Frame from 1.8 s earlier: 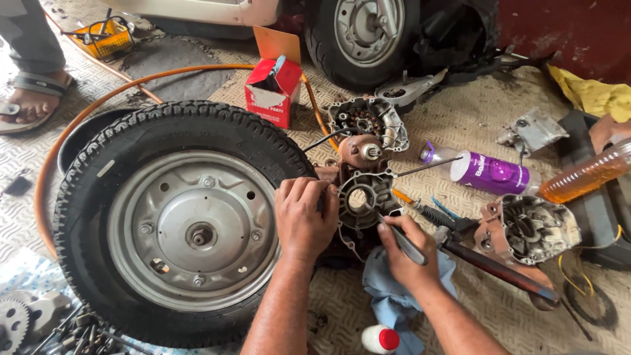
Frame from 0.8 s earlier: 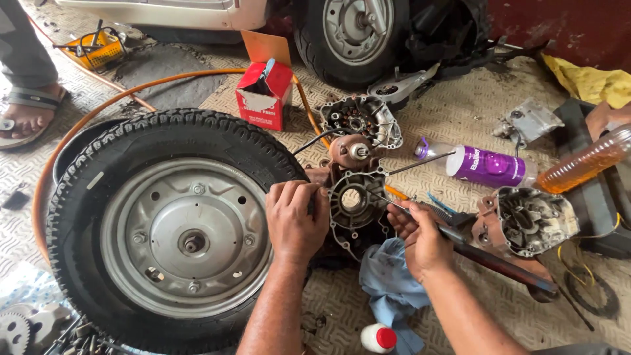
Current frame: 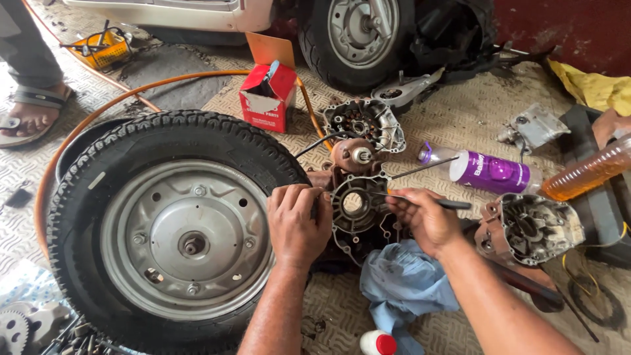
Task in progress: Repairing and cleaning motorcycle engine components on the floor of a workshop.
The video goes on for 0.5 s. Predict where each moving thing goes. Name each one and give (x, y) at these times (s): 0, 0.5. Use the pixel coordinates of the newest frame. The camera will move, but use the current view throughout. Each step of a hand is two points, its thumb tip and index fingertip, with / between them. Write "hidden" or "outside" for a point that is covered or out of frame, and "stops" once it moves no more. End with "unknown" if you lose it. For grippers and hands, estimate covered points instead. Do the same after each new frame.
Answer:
grey-handled scraper knife: (424, 200) (415, 177)
right hand: (416, 193)/(406, 192) (398, 174)/(390, 177)

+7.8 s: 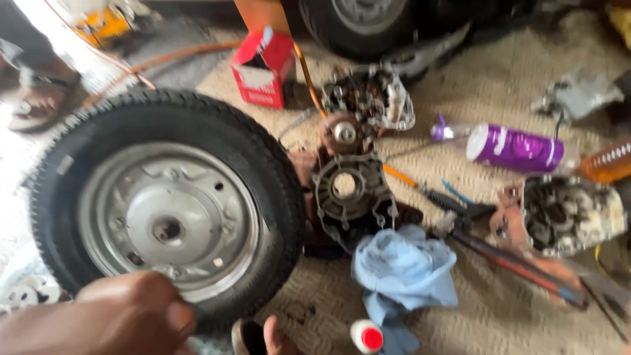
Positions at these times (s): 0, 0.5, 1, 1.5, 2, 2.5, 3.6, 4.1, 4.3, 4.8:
grey-handled scraper knife: hidden (424, 245) (413, 231) (410, 229) (399, 234) (379, 255) (383, 255) (384, 236) (390, 221) (368, 241)
blue cleaning cloth: (404, 276) (404, 276) (404, 276) (404, 294) (418, 326) stops

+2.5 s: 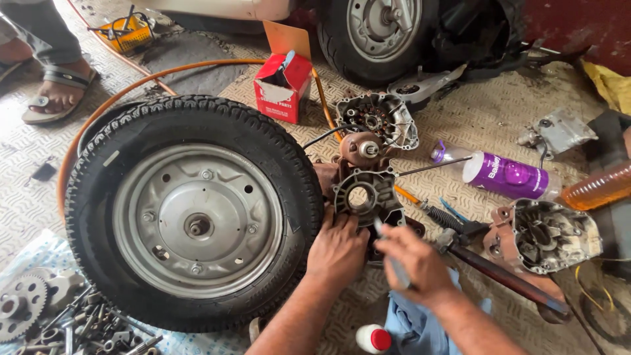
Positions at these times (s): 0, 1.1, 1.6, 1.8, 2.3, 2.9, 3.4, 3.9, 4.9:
grey-handled scraper knife: (392, 256) (394, 258) (399, 239) (404, 226) (382, 243) (373, 257) (367, 252) (393, 230) (406, 191)
left hand: (363, 243)/(362, 236) (361, 242)/(357, 240) (361, 243)/(357, 244) (361, 243)/(359, 243) (357, 248)/(356, 244) (323, 203)/(328, 188) (324, 203)/(326, 192) (326, 206)/(327, 193) (328, 205)/(325, 201)
right hand: (389, 256)/(379, 243) (389, 263)/(381, 253) (381, 244)/(379, 231) (397, 235)/(398, 218) (371, 242)/(378, 231) (361, 238)/(370, 241) (355, 232)/(361, 237) (380, 234)/(380, 221) (397, 203)/(387, 195)

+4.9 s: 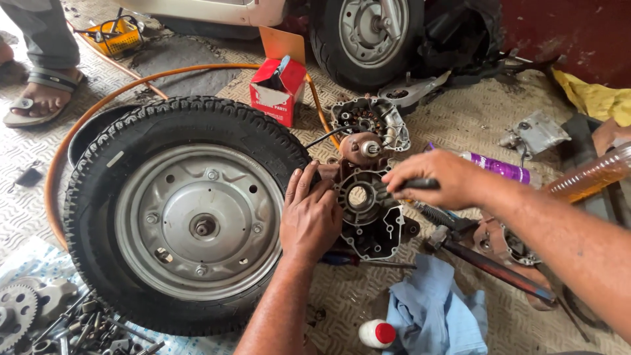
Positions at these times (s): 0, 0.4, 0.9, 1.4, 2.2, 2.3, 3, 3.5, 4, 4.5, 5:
grey-handled scraper knife: (409, 185) (417, 207) (404, 201) (406, 210) (383, 237) (394, 228) (392, 202) (393, 187) (396, 197) (432, 219) (428, 222)
left hand: (334, 202)/(332, 198) (334, 201)/(331, 197) (336, 202)/(333, 197) (338, 203)/(339, 192) (338, 202)/(338, 195) (337, 203)/(339, 194) (340, 205)/(337, 199) (344, 204)/(339, 200) (344, 203)/(340, 198) (357, 205)/(357, 192) (349, 223)/(351, 215)
right hand: (401, 198)/(391, 191) (400, 212)/(395, 207) (386, 199)/(392, 198) (393, 207)/(401, 204) (369, 227)/(380, 226) (376, 217)/(381, 222) (386, 210)/(388, 196) (382, 194)/(388, 185) (386, 201)/(393, 193) (420, 222)/(424, 216) (407, 235)/(403, 237)

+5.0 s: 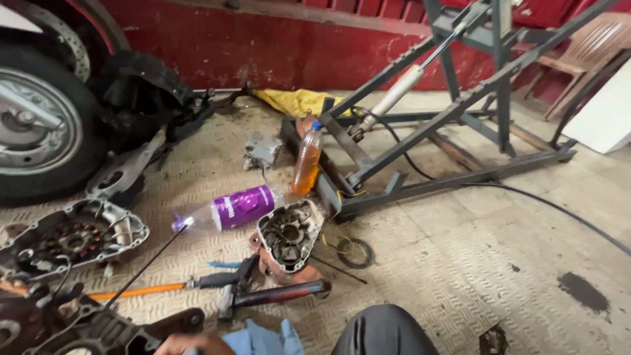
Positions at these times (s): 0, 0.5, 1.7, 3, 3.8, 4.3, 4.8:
grey-handled scraper knife: (184, 327) (181, 333) (213, 289) (198, 333) (185, 309) hidden hidden
left hand: (151, 346)/(150, 335) outside outside outside outside outside outside
right hand: (176, 352)/(179, 352) (176, 341)/(176, 324) (226, 276)/(228, 269) (189, 336)/(198, 330) (193, 305)/(195, 306) unknown

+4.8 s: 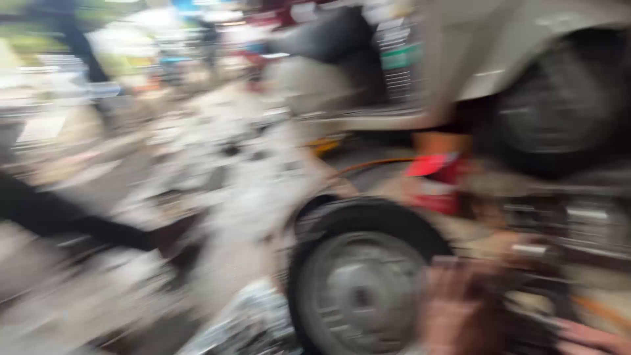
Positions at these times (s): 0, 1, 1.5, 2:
grey-handled scraper knife: hidden (549, 318) (562, 295) outside

